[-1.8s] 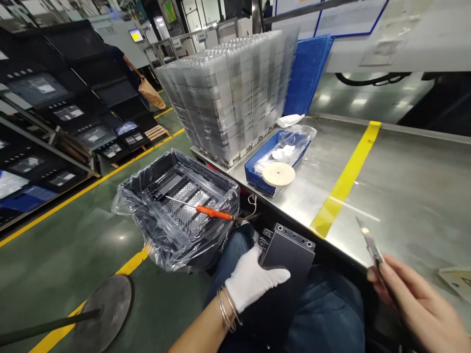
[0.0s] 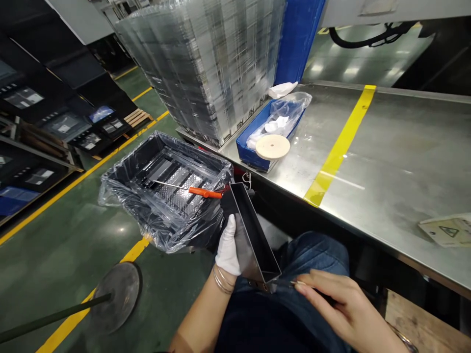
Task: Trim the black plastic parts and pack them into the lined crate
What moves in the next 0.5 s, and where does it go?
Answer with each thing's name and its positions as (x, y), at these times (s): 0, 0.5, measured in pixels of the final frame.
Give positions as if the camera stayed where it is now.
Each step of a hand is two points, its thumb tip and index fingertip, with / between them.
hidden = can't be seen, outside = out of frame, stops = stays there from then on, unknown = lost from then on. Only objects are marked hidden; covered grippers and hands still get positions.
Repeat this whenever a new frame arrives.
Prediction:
slim metal utility knife: (294, 284) (302, 228)
right hand: (299, 295)/(294, 304) (288, 230)/(289, 232)

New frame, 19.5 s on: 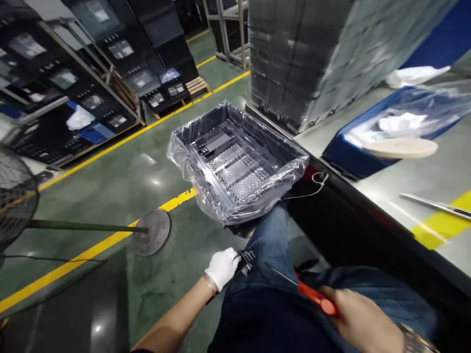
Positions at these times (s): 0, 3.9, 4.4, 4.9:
black plastic housing: (245, 261) hidden (343, 301) (349, 304)
orange air blow gun: (315, 296) (282, 182) stops
right hand: (333, 309)/(318, 308) (439, 326)/(433, 312) (424, 328)/(420, 313) (406, 307)/(394, 291)

